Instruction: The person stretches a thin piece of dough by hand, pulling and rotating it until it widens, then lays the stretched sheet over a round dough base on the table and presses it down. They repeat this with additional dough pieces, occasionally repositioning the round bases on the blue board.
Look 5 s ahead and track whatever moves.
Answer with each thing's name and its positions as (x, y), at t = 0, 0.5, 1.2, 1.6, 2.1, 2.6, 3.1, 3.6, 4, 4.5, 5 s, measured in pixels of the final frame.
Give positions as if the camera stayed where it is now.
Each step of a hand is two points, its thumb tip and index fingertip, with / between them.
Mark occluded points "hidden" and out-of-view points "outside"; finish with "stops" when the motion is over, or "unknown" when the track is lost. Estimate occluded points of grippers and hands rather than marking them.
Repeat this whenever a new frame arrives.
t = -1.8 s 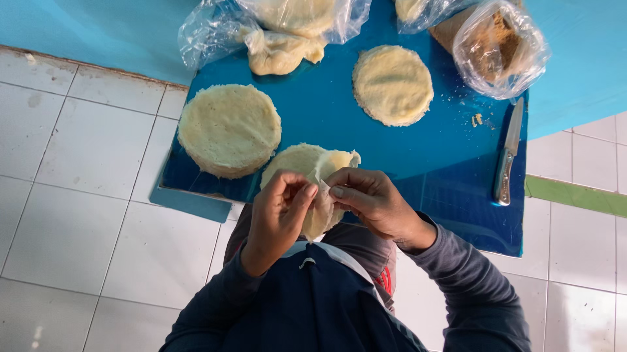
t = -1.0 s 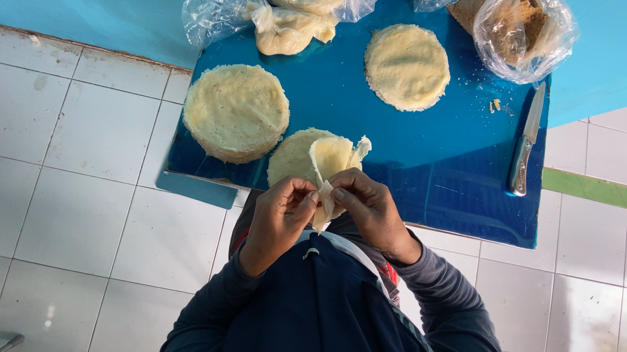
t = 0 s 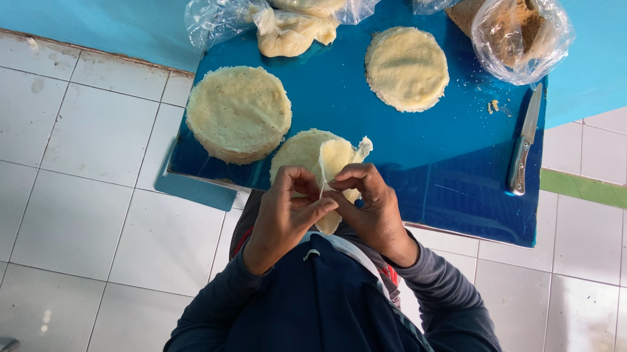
thin dough sheet: (334, 176) (336, 177) (342, 194) (348, 181) (353, 191) (350, 176) (360, 169) (378, 171) (374, 175) (458, 128) (405, 58)
thin dough sheet: (326, 186) (329, 182) (333, 192) (340, 186) (337, 180) (335, 185) (332, 183) (307, 177) (282, 170) (230, 176) (230, 178)
left hand: (327, 204)/(311, 184) (334, 196)/(320, 186) (337, 185)/(323, 180) (343, 185)/(328, 177) (342, 187)/(334, 164) (340, 180)/(322, 178) (337, 188)/(334, 157) (298, 156)/(287, 160) (251, 154)/(249, 157) (220, 157)/(226, 160) (224, 166)/(227, 169)
right hand: (330, 199)/(343, 180) (333, 205)/(347, 178) (357, 183)/(358, 178) (350, 190)/(362, 166) (360, 188)/(359, 183) (372, 189)/(364, 163) (374, 176)/(378, 169) (416, 157)/(410, 153) (419, 155)/(410, 154) (495, 116)/(484, 113) (390, 85)/(386, 73)

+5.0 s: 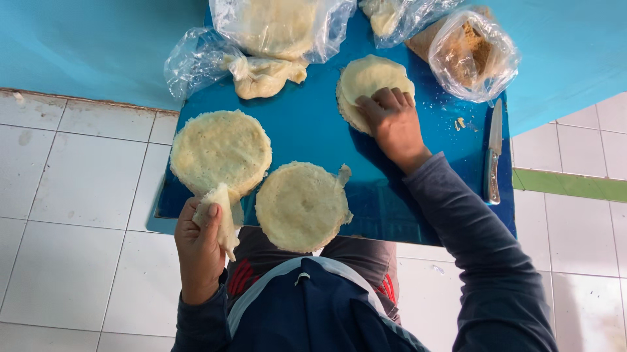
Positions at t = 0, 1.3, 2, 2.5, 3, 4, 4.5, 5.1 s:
stack of round dough sheets: (302, 206) (302, 206) (302, 206) (302, 206) (302, 206) (300, 192) (312, 190) (314, 191)
thin dough sheet: (375, 86) (390, 87) hidden hidden hidden hidden hidden hidden
thin dough sheet: (219, 215) (364, 135) (372, 98) (369, 98) (376, 97) stops
left hand: (212, 204)/(216, 207) (373, 103)/(365, 99) (371, 71)/(358, 62) (371, 66)/(361, 59) (347, 81)/(336, 70) (299, 246)/(299, 241) (295, 213)/(298, 190) (310, 236)/(300, 207)
right hand: (365, 111)/(359, 101) (379, 154)/(369, 138) (392, 82)/(391, 84) (391, 81)/(394, 76) (380, 105)/(387, 88) (330, 203)/(328, 194) (326, 250)/(330, 218) (319, 236)/(317, 228)

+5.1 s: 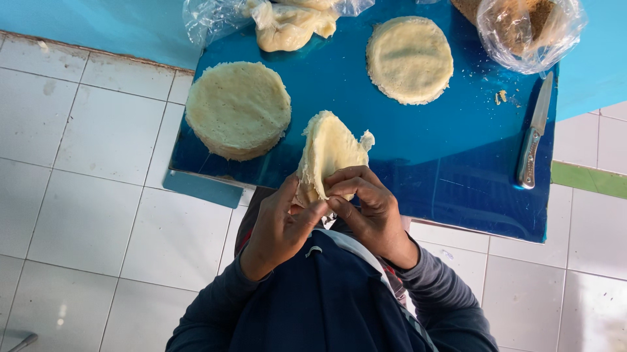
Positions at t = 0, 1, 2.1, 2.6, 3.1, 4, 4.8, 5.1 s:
stack of round dough sheets: (331, 156) (331, 158) (323, 162) (308, 164) (305, 161) (312, 165) (332, 155) (338, 162)
thin dough sheet: hidden hidden (341, 177) (381, 155) (424, 151) (410, 52) (410, 60) (410, 60)
left hand: (322, 203)/(315, 173) (314, 198)/(313, 179) (309, 199)/(310, 183) (273, 174)/(281, 152) (260, 170)/(274, 152) (266, 175)/(282, 160) (334, 196)/(329, 177) (338, 207)/(331, 176)
right hand: (331, 204)/(330, 197) (327, 221)/(333, 201) (350, 179)/(349, 172) (430, 145)/(415, 139) (476, 133)/(461, 125) (395, 91)/(393, 76) (335, 209)/(345, 187) (350, 206)/(347, 201)

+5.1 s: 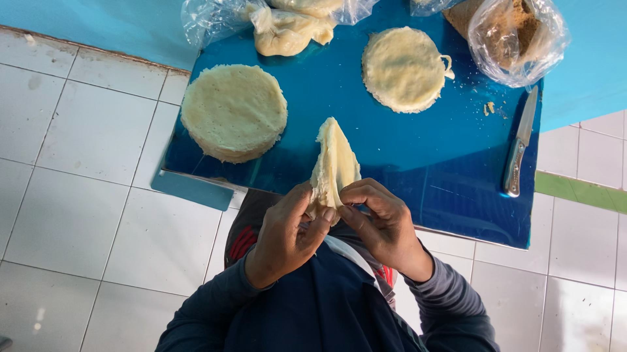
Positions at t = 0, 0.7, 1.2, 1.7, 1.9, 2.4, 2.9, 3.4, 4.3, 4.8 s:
stack of round dough sheets: (333, 166) (335, 170) (328, 172) (326, 188) (317, 191) (317, 209) (292, 192) (300, 194) (308, 206) (293, 205)
thin dough sheet: hidden hidden (342, 187) (361, 194) (362, 193) (344, 215) (353, 201) (354, 201) (334, 221) (336, 227)
left hand: (332, 212)/(325, 180) (332, 216)/(323, 196) (324, 215)/(318, 196) (308, 213)/(308, 199) (293, 210)/(295, 197) (289, 225)/(291, 215) (253, 204)/(254, 193) (271, 219)/(266, 210) (283, 224)/(281, 216) (253, 230)/(250, 222)
right hand: (344, 211)/(341, 205) (336, 215)/(341, 202) (343, 208)/(345, 191) (382, 185)/(387, 180) (389, 186)/(392, 177) (364, 212)/(363, 189) (386, 191)/(384, 187) (375, 211)/(378, 187) (343, 197)/(349, 194) (350, 223)/(353, 193)

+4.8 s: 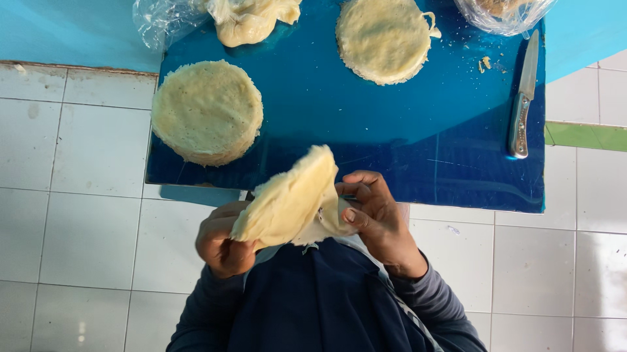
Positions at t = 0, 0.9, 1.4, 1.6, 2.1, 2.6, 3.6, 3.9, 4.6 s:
stack of round dough sheets: (286, 200) (227, 150) (204, 153) (209, 163) (231, 170) (289, 138) (313, 149) (313, 154) (305, 159)
thin dough sheet: (331, 217) (318, 187) (395, 174) (452, 72) (384, 24) (381, 32) stops
thin dough sheet: hidden hidden hidden hidden hidden hidden (320, 130) (324, 136) (337, 121)
left hand: (248, 231)/(244, 223) (180, 182)/(175, 166) (167, 188)/(155, 166) (170, 193)/(161, 174) (193, 194)/(192, 186) (262, 161)/(261, 149) (302, 162)/(291, 143) (307, 158)/(294, 136) (278, 170)/(273, 151)
right hand: (347, 211)/(348, 178) (362, 192)/(361, 188) (429, 152)/(416, 145) (504, 40)/(495, 52) (372, 58)/(368, 44) (344, 102)/(352, 73) (327, 134)/(319, 117) (320, 155)/(318, 126) (355, 97)/(354, 95)

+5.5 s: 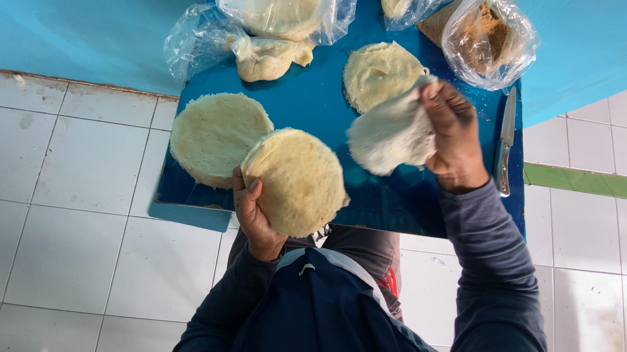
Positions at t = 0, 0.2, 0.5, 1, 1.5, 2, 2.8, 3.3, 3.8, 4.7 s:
stack of round dough sheets: (295, 182) (293, 191) (296, 193) (305, 189) (318, 160) (318, 159) (318, 159) (321, 166) (320, 167) (288, 192)
thin dough sheet: (392, 134) (466, 64) (387, 73) (385, 73) (386, 82) stops
thin dough sheet: hidden hidden hidden hidden hidden hidden (328, 183) (333, 173) (333, 168) (376, 190)
left hand: (256, 184)/(255, 160) (258, 183)/(261, 161) (265, 185)/(266, 169) (278, 182)/(274, 165) (290, 179)/(292, 150) (306, 186)/(300, 155) (314, 184)/(299, 157) (318, 189)/(301, 170) (317, 195)/(301, 179) (252, 186)/(256, 156)
right hand: (431, 92)/(422, 93) (495, 27)/(482, 32) (376, 76)/(374, 69) (354, 106)/(363, 89) (323, 217)/(323, 171) (322, 201)/(327, 185) (343, 171)/(341, 166) (345, 171)/(356, 167) (327, 180)/(333, 168) (424, 171)/(417, 174)

